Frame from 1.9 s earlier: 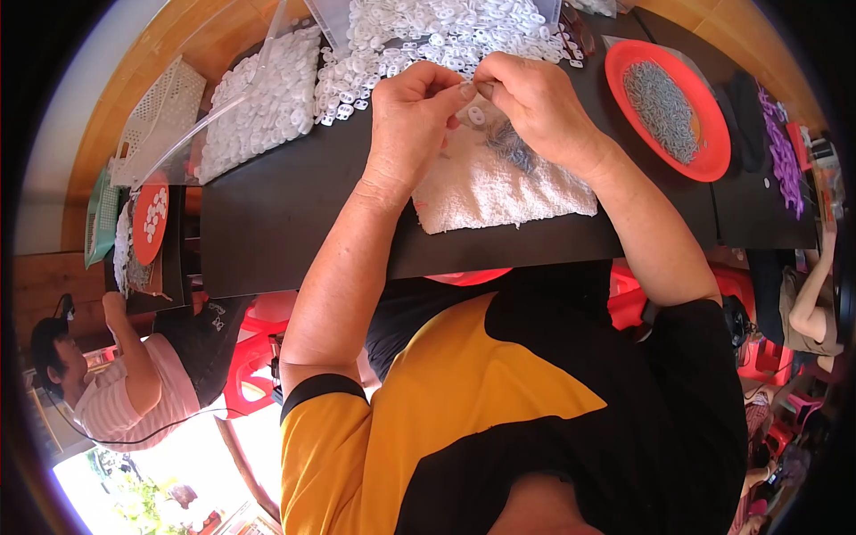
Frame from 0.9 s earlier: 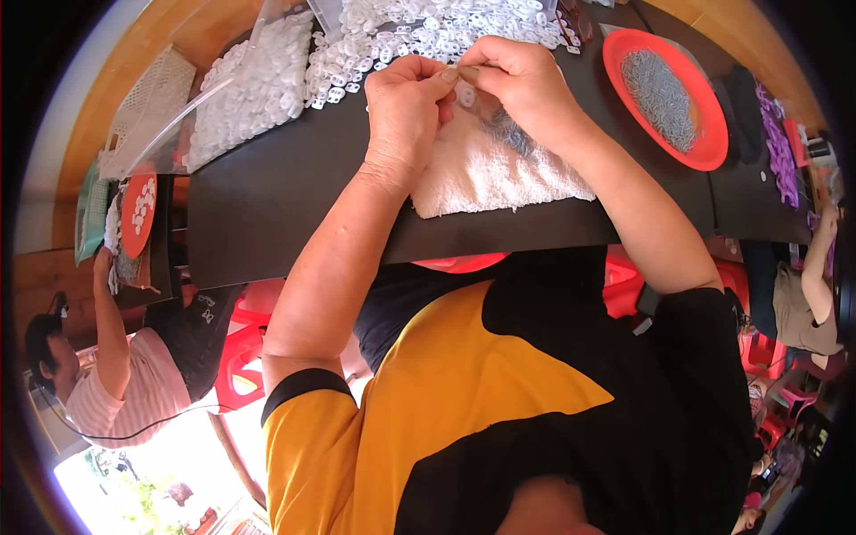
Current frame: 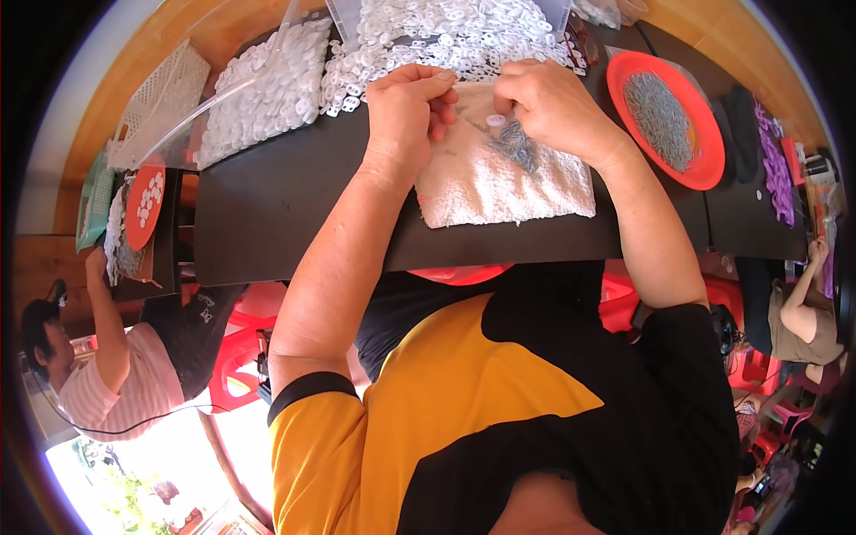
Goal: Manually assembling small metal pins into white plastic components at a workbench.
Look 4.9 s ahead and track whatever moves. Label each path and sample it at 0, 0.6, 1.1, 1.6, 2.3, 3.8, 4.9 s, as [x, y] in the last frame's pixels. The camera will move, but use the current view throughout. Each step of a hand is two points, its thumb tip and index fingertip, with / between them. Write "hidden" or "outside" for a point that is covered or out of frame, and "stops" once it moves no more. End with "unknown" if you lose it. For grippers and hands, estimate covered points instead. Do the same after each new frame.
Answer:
small white plastic component: [496, 120] hidden hidden hidden hidden [482, 73] [485, 88]
left hand: [448, 75]/[452, 80] [449, 76]/[457, 79] [451, 73]/[453, 79] [455, 71]/[457, 78] [453, 73]/[454, 79] [485, 86]/[474, 66] [501, 106]/[489, 76]
right hand: [513, 108]/[510, 107] [511, 111]/[507, 106] [512, 107]/[508, 103] [511, 103]/[497, 99] [499, 108]/[498, 103] [500, 65]/[487, 60] [501, 80]/[505, 97]

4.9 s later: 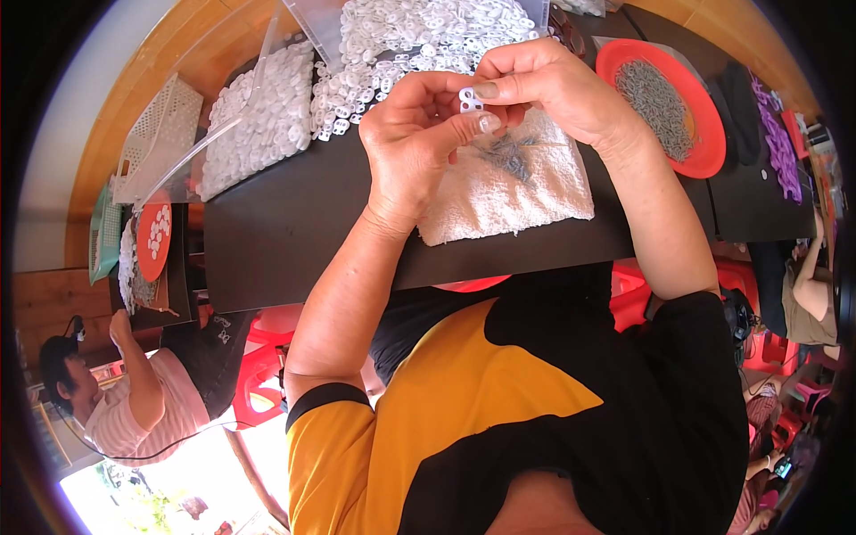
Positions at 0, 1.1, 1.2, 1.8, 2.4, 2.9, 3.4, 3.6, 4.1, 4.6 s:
small white plastic component: [469, 99] [462, 114] [461, 109] [466, 119] [463, 116] [467, 97] [456, 106] [459, 86] [457, 82] [462, 88]
left hand: [486, 116]/[471, 87] [488, 122]/[465, 107] [489, 120]/[464, 102] [493, 130]/[467, 119] [491, 125]/[464, 110] [475, 114]/[461, 89] [476, 112]/[451, 97] [477, 103]/[451, 81] [460, 98]/[449, 74] [464, 100]/[451, 84]
right hand: [482, 91]/[490, 106] [474, 97]/[470, 114] [474, 95]/[470, 112] [474, 103]/[476, 121] [468, 102]/[466, 112] [476, 87]/[481, 105] [468, 91]/[468, 112] [472, 79]/[466, 94] [476, 75]/[467, 90] [476, 80]/[471, 98]

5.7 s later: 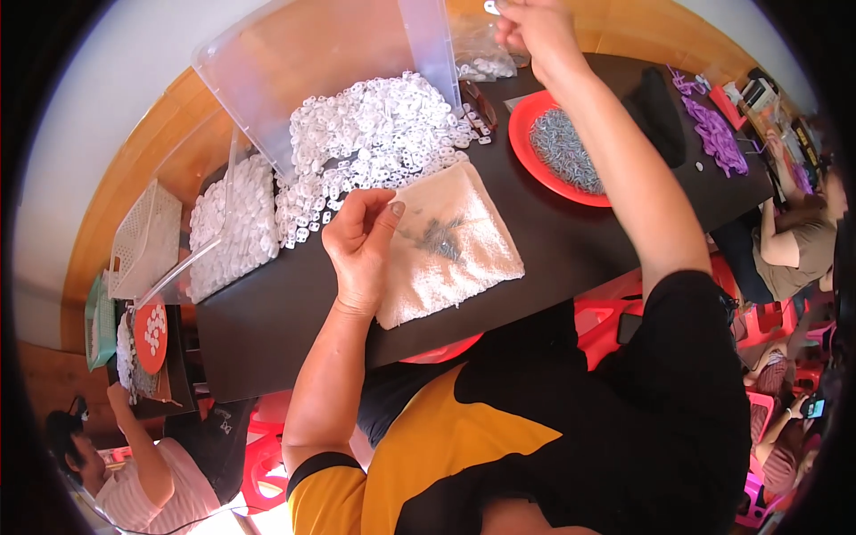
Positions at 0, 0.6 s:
right hand: [496, 10]/[495, 13] [486, 42]/[486, 40]

